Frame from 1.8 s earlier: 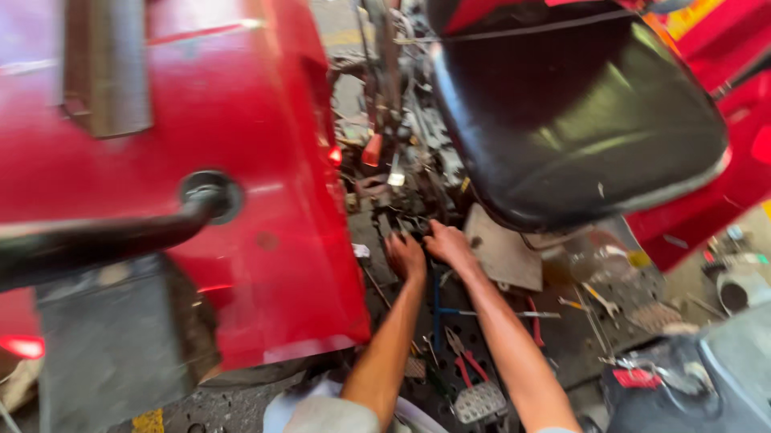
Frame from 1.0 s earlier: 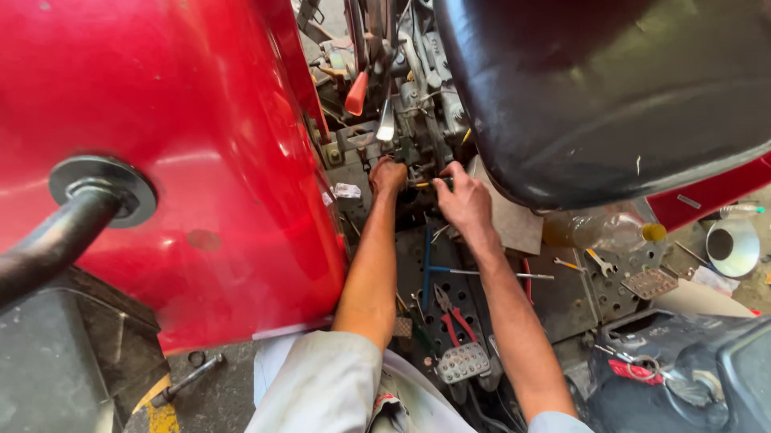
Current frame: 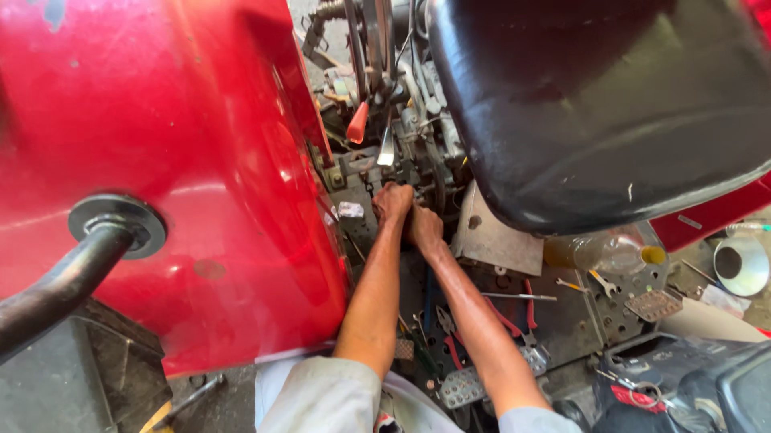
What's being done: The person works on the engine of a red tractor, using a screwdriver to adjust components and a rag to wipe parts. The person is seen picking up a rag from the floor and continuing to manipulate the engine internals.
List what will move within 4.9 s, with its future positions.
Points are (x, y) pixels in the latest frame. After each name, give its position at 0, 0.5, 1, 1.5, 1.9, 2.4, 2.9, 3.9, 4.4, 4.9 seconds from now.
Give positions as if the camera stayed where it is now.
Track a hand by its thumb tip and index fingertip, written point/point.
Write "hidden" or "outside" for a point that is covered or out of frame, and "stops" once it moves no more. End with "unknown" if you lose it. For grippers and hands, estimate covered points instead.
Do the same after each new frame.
right hand: (403, 218)/(409, 209) (412, 211)/(420, 202) (418, 206)/(430, 203) (405, 215)/(409, 202) (408, 210)/(417, 206) (404, 210)/(409, 201) (406, 208)/(408, 198) (404, 209)/(412, 201) stops

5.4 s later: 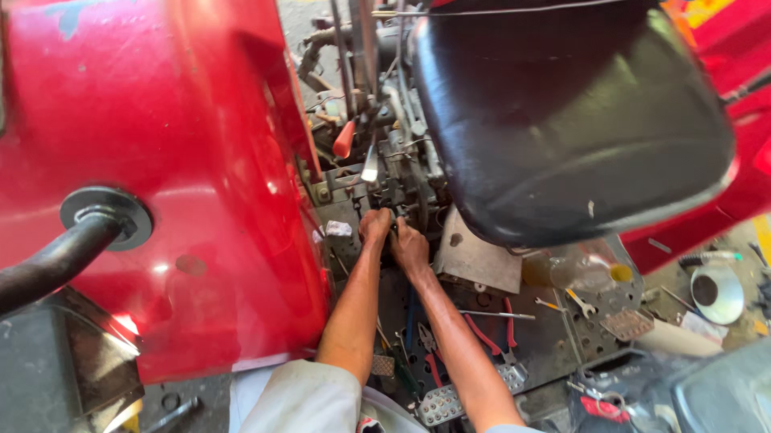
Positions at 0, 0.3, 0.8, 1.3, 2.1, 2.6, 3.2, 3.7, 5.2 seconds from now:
green-handled screwdriver with yellow shaft: (395, 224) (407, 231) (451, 292) (407, 311) stops
dirty rag: hidden hidden hidden hidden hidden (421, 264) (428, 262) (445, 231) (416, 267)
left hand: (382, 213)/(379, 219) (389, 210)/(384, 211) (420, 239)/(415, 235) (441, 231)/(443, 229) (438, 251)/(442, 228) (436, 252)/(443, 233) (439, 243)/(446, 230) (435, 225)/(434, 214) (434, 242)/(436, 228)
right hand: (391, 235)/(398, 222) (399, 239)/(407, 226) (454, 312)/(465, 307) (453, 327)/(465, 320) (404, 242)/(412, 239) (415, 262)/(417, 258) (423, 261)/(427, 254) (430, 224)/(433, 211) (439, 250)/(418, 236)

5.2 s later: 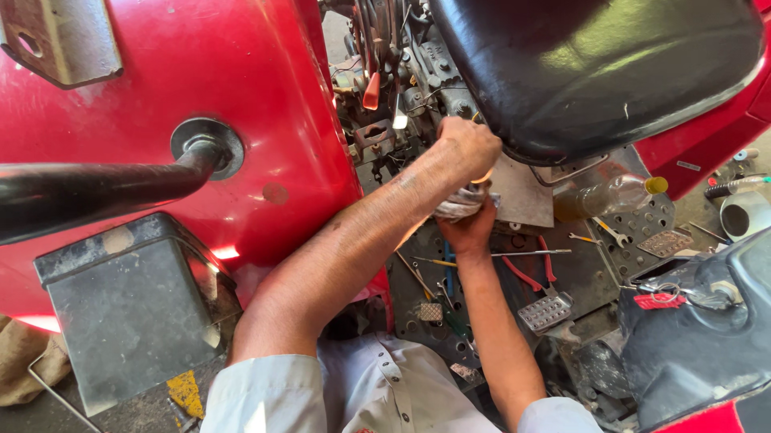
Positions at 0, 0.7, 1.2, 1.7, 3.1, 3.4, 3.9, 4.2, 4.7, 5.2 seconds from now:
green-handled screwdriver with yellow shaft: (442, 262) (442, 262) (442, 262) hidden (450, 212) (446, 207) (448, 183) (433, 194) (419, 189) (418, 184)
dirty rag: (461, 202) (460, 194) (437, 163) (407, 200) (398, 199) (401, 200) (405, 198) (403, 198) (395, 205) (395, 199)
left hand: (480, 169)/(479, 158) (471, 175)/(465, 163) (418, 206)/(424, 203) (388, 203)/(375, 205) (385, 196)/(367, 199) (383, 199)/(366, 201) (390, 202)/(371, 205) (389, 201)/(371, 204) (393, 206)/(375, 208) (390, 199)/(375, 199)
right hand: (481, 183)/(460, 171) (483, 174)/(460, 163) (463, 150)/(444, 141) (428, 204)/(412, 201) (459, 227)/(454, 212) (457, 208)/(455, 199) (464, 189)/(457, 182) (445, 195)/(446, 192) (422, 198)/(424, 196) (424, 188)/(424, 185)

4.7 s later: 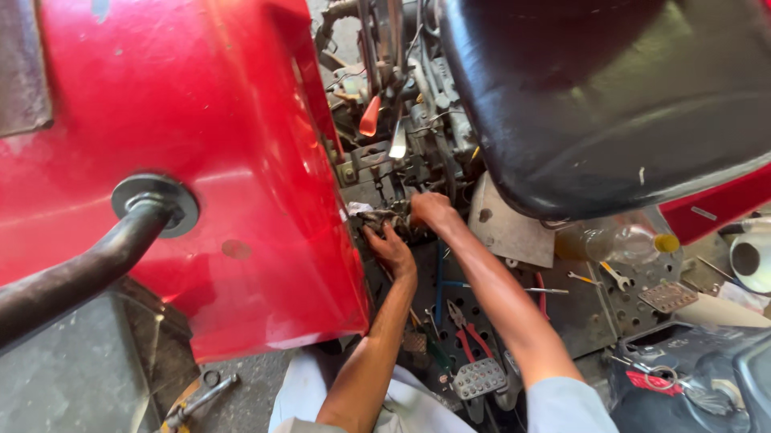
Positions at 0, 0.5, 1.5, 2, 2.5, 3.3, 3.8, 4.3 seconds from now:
green-handled screwdriver with yellow shaft: (417, 200) (416, 196) (452, 211) (459, 216) (442, 206) (410, 208) (416, 197) (413, 203)
dirty rag: (388, 220) (389, 215) (391, 211) (390, 204) (389, 207) (384, 217) (386, 207) (392, 208)
left hand: (385, 222)/(367, 221) (382, 216)/(366, 213) (380, 214)/(364, 207) (380, 210)/(366, 202) (380, 213)/(366, 205) (387, 217)/(374, 213) (387, 212)/(372, 211) (396, 218)/(383, 216)
right hand: (418, 213)/(421, 210) (420, 204)/(421, 200) (452, 206)/(459, 199) (466, 214)/(468, 211) (448, 207)/(454, 201) (411, 206)/(418, 197) (417, 201)/(423, 195) (410, 204)/(417, 198)

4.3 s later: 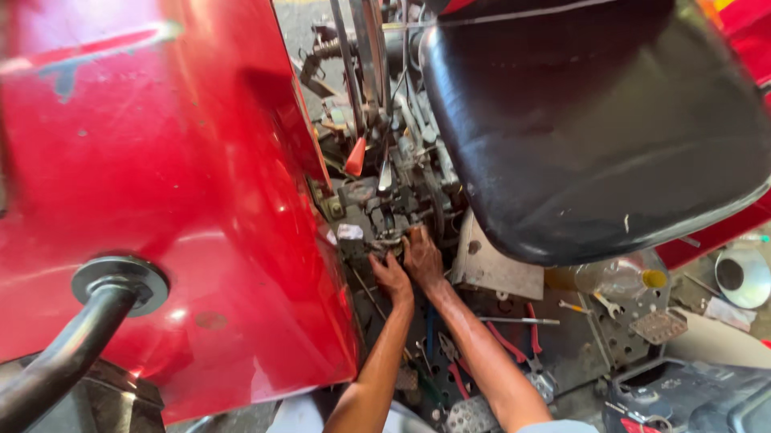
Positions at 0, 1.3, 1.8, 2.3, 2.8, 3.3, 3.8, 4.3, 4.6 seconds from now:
green-handled screwdriver with yellow shaft: (406, 238) (403, 242) (405, 241) (421, 245) (407, 243) (408, 240) (398, 235) (464, 279) (452, 309)
dirty rag: (385, 245) (386, 252) (389, 251) (410, 257) hidden hidden hidden hidden hidden
small dark metal engine part: hidden (385, 242) (386, 239) (391, 236) (391, 238) (392, 236) (387, 237) (404, 218) (383, 221)
left hand: (390, 252)/(376, 249) (393, 249)/(386, 247) (396, 247)/(387, 245) (395, 238)/(391, 239) (400, 245)/(394, 245) (401, 248)/(395, 246) (399, 249)/(394, 245) (419, 217)/(413, 217) (392, 223)/(394, 219)
right hand: (403, 239)/(410, 233) (402, 241)/(407, 237) (404, 238)/(409, 233) (427, 242)/(433, 238) (409, 240)/(413, 236) (410, 238)/(414, 235) (404, 240)/(408, 235) (474, 296)/(479, 291) (450, 310)/(466, 296)

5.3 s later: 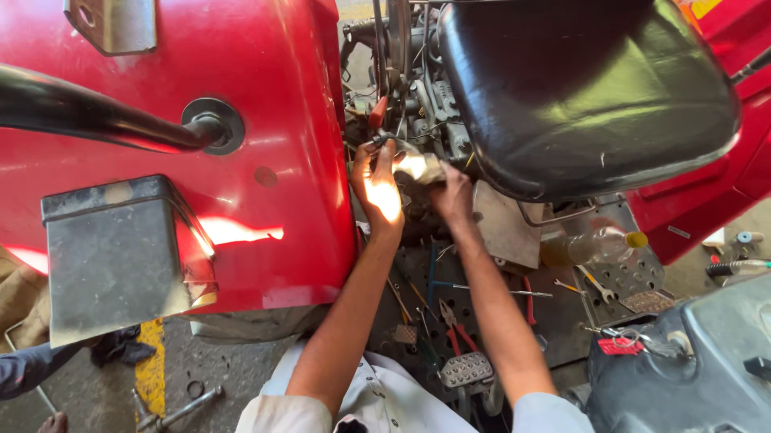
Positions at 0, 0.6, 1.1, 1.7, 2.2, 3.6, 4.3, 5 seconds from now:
green-handled screwdriver with yellow shaft: (418, 293) (418, 293) (418, 293) (418, 293) (418, 293) (455, 209) (421, 206) (413, 210)
dirty rag: (418, 167) (428, 168) (398, 184) (376, 200) (387, 216) hidden hidden hidden
small dark metal engine part: (379, 143) (380, 162) (384, 233) (392, 243) (394, 242) (408, 245) (411, 243) (413, 241)
left hand: (387, 148)/(386, 146) (389, 163)/(390, 160) (394, 234)/(390, 227) (400, 243)/(392, 235) (402, 243)/(396, 238) (415, 250)/(406, 242) (416, 247)/(409, 238) (418, 246)/(414, 239)
right hand: (434, 180)/(433, 166) (452, 150)/(437, 148) (411, 170)/(401, 164) (393, 191)/(390, 184) (393, 224)/(396, 219) (460, 196)/(463, 185) (420, 198)/(422, 189) (416, 206)/(414, 197)

